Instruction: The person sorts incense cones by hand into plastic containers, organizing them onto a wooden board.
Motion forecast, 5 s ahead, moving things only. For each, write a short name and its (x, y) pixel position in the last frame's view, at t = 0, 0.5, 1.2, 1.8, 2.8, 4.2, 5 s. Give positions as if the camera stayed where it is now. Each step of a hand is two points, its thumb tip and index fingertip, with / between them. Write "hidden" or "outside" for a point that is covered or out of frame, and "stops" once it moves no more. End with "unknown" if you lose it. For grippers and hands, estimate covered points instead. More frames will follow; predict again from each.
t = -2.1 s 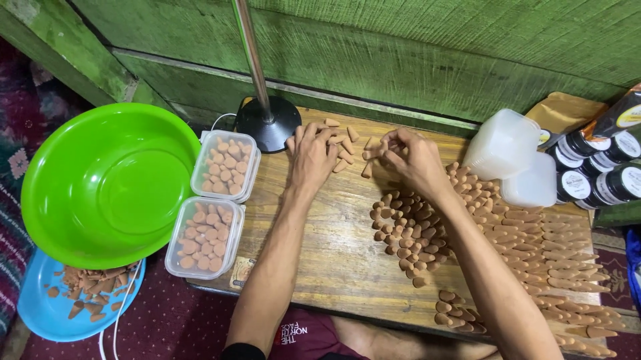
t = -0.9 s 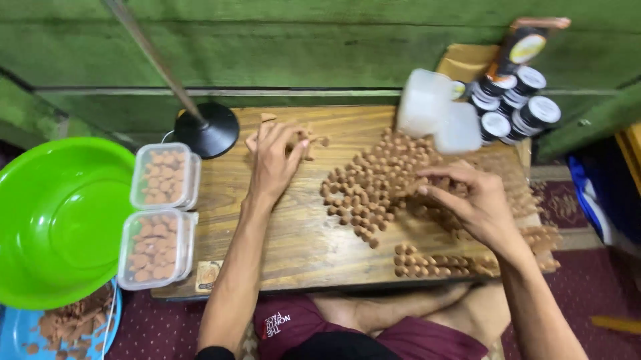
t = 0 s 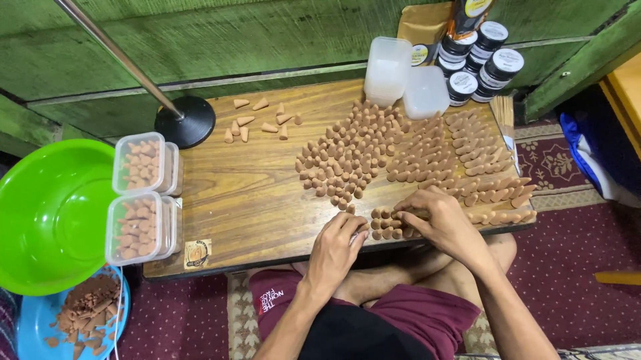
left hand: (366, 233)/(367, 226) (369, 233)/(371, 224) (366, 234)/(369, 224) (338, 225)/(340, 226) (240, 199)/(239, 184) (367, 65)/(372, 57) (369, 64)/(373, 44)
right hand: (406, 218)/(403, 213) (404, 217)/(399, 213) (406, 215)/(400, 210) (404, 206)/(416, 218) (321, 166)/(320, 153) (413, 68)/(413, 67) (410, 65)/(417, 53)

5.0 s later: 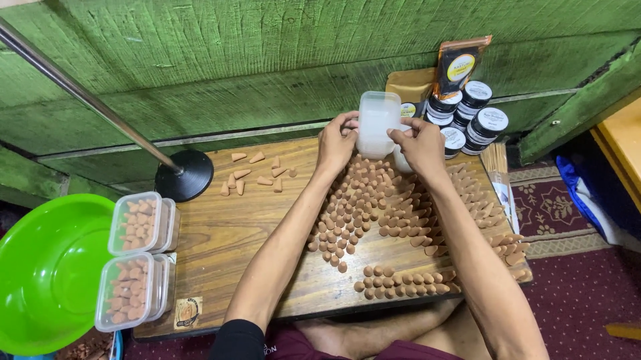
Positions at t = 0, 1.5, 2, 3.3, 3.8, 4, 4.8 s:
clear plastic container: (379, 122) (270, 298) (277, 295) stops
left hand: (355, 134)/(359, 115) (233, 300)/(241, 286) (224, 282)/(234, 270) (421, 246)/(424, 235) (410, 236)/(413, 227) (393, 226)/(396, 217) (404, 236)/(404, 229)
right hand: (394, 137)/(401, 123) (283, 296)/(281, 275) (324, 293)/(323, 270) (453, 266)/(453, 256) (465, 259)/(464, 249) (456, 263)/(455, 251) (426, 258)/(430, 252)

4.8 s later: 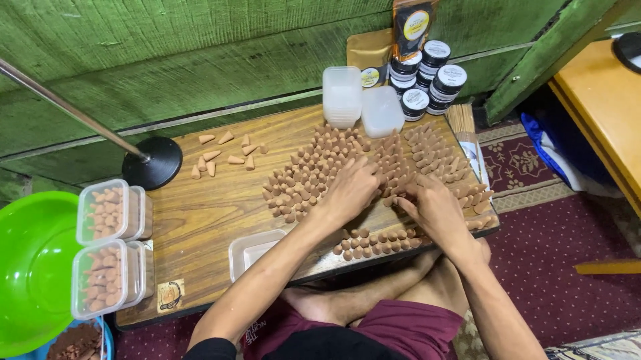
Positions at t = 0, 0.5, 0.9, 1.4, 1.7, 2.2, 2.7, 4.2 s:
brown incense cone: hidden (389, 203) (391, 207) (279, 249) (263, 252) (266, 247) stops
brown incense cone: hidden hidden (351, 201) (259, 246) stops
left hand: (378, 190)/(378, 183) (381, 188)/(381, 181) (343, 199)/(341, 193) (255, 245)/(252, 243) (260, 250)/(258, 247) (257, 248)/(254, 248) stops
right hand: (398, 205)/(402, 199) (397, 206)/(398, 201) (393, 210)/(395, 204) (293, 247)/(289, 241) (272, 253)/(273, 250) (271, 247)/(275, 244) (273, 249)/(276, 247) (277, 246)/(276, 243)

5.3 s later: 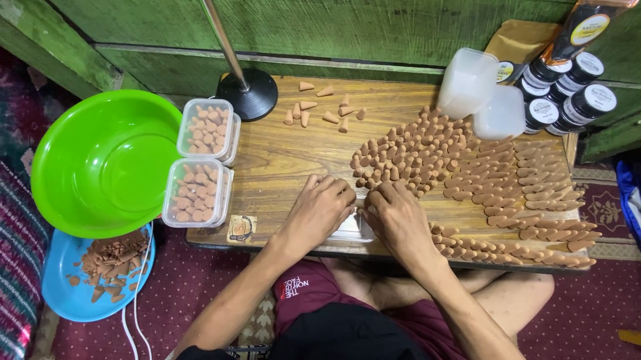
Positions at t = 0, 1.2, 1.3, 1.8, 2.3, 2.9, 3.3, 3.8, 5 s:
brown incense cone: hidden hidden hidden hidden hidden hidden (521, 219) (517, 217) (349, 201)
left hand: (351, 208)/(347, 205) (351, 207)/(349, 205) (351, 207)/(349, 205) (351, 208)/(350, 204) (351, 208)/(353, 200) (440, 194)/(447, 183) (499, 190)/(507, 184) (494, 187)/(498, 185) (333, 202)/(329, 198)
right hand: (365, 213)/(370, 209) (369, 211)/(372, 208) (369, 211)/(372, 207) (366, 213)/(370, 207) (386, 213)/(391, 209) (528, 232)/(537, 225) (520, 226)/(533, 219) (514, 222)/(525, 219) (355, 206)/(351, 196)

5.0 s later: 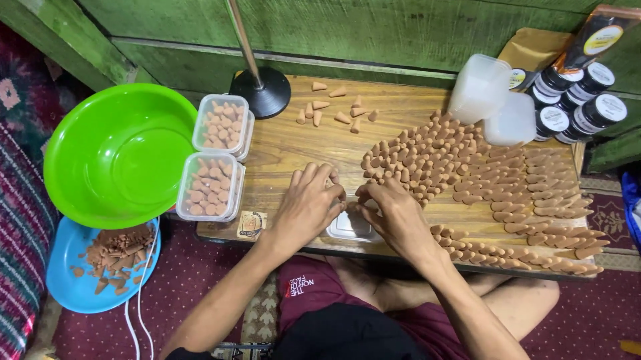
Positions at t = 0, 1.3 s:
left hand: (342, 204)/(339, 201) (345, 205)/(344, 189)

